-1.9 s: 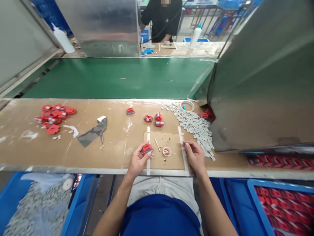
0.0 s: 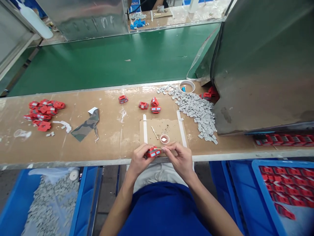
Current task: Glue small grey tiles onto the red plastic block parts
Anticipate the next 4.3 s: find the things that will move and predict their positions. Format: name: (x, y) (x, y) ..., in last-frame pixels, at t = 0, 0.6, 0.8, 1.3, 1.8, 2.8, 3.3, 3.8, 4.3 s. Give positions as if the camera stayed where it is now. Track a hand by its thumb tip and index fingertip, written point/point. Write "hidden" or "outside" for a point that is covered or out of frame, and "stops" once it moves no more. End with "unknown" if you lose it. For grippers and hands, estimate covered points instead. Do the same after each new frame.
red plastic block part: (154, 152) (153, 152) (152, 152) (152, 152) (150, 151) (152, 157) stops
thin wooden glue stick: (161, 149) (160, 149) (159, 149) (168, 141) stops
small grey tile: hidden hidden hidden hidden (191, 120) (187, 135) (159, 157) (157, 156) (155, 154)
left hand: (157, 154)/(157, 149) (157, 154)/(157, 149) (156, 154)/(156, 149) (156, 155)/(155, 146) (153, 154)/(151, 146) (155, 162)/(155, 150) (156, 164)/(157, 151) (156, 162)/(156, 152) (155, 161)/(155, 152)
right hand: (163, 148)/(165, 153) (160, 149)/(162, 155) (165, 146)/(166, 151) (180, 132)/(176, 128) (193, 122)/(193, 121) (187, 136)/(188, 141) (158, 156)/(160, 159) (157, 156)/(158, 160) (159, 154)/(159, 162)

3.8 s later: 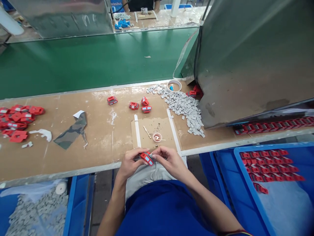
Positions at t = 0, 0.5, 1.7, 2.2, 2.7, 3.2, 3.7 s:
left hand: (150, 162)/(149, 151) (149, 161)/(149, 152) (149, 163)/(151, 158) (145, 160)/(146, 154) (144, 158)/(144, 157) (149, 163)/(150, 150) (150, 160)/(155, 151)
right hand: (151, 155)/(152, 159) (153, 153)/(153, 162) (150, 160)/(153, 162) (149, 158)/(148, 150) (148, 158)/(145, 152) (152, 159)/(153, 151) (153, 156)/(152, 158)

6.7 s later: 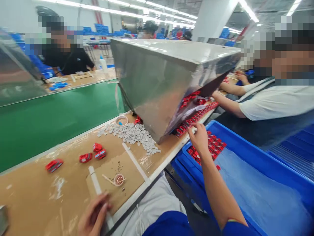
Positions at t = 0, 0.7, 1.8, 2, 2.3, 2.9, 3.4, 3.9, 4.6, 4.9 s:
red plastic block part: (101, 155) (89, 168) (101, 210) (105, 209) (106, 209) (110, 207) stops
thin wooden glue stick: (121, 182) (121, 182) (121, 182) (120, 179) (121, 177) (122, 189) (114, 200) (114, 198) (122, 182) (123, 183)
right hand: (188, 129)/(188, 126) (162, 155)/(161, 153) (125, 181)/(122, 181) (123, 176)/(122, 179) (121, 176)/(125, 179) (125, 183)/(129, 188) (115, 196)/(121, 201) (115, 195)/(119, 201) (124, 183)/(122, 181) (134, 151)/(129, 151)

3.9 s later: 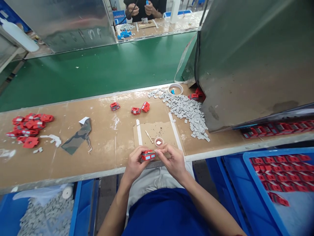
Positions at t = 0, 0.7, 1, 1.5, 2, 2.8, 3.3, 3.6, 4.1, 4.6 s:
red plastic block part: (149, 155) (147, 155) (148, 154) (147, 155) (147, 154) (148, 160) (149, 162) (149, 162) (149, 162) (150, 166)
thin wooden glue stick: (155, 151) (162, 144) stops
small grey tile: hidden hidden hidden hidden hidden (182, 137) (153, 158) (153, 158) (151, 159) (154, 163)
left hand: (152, 157)/(150, 154) (152, 157)/(150, 153) (152, 157)/(150, 154) (151, 157)/(150, 154) (151, 157)/(150, 152) (150, 162)/(152, 151) (151, 166)/(151, 155) (151, 166)/(152, 155) (150, 163)/(151, 155) (152, 168)/(154, 159)
right hand: (157, 150)/(159, 156) (164, 145)/(162, 143) (180, 123)/(174, 120) (178, 117)/(176, 116) (185, 131)/(181, 132) (183, 138)/(183, 141) (155, 157)/(154, 160) (154, 158)/(154, 161) (155, 160)/(151, 164) (151, 166)/(156, 168)

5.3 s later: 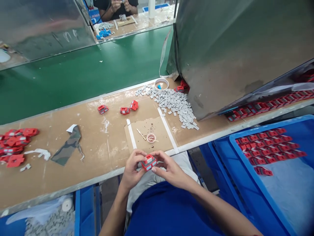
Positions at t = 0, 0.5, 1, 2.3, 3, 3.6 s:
red plastic block part: (149, 163) (161, 161) (164, 163) (184, 178) (201, 157) (214, 119)
left hand: (149, 165)/(148, 160) (156, 164)/(157, 164) (162, 166)/(163, 162) (182, 180)/(187, 173) (203, 161)/(197, 150) (195, 160)/(190, 154)
right hand: (150, 166)/(148, 156) (161, 167)/(155, 155) (163, 168)/(162, 159) (188, 184)/(188, 187) (201, 162)/(206, 160) (210, 134)/(213, 128)

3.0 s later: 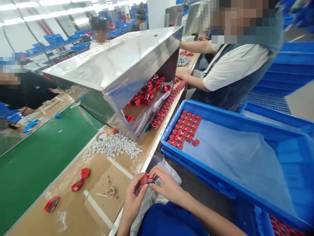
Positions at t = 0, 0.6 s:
red plastic block part: (148, 180) (145, 141)
right hand: (151, 184)/(150, 181) (150, 152)/(149, 147)

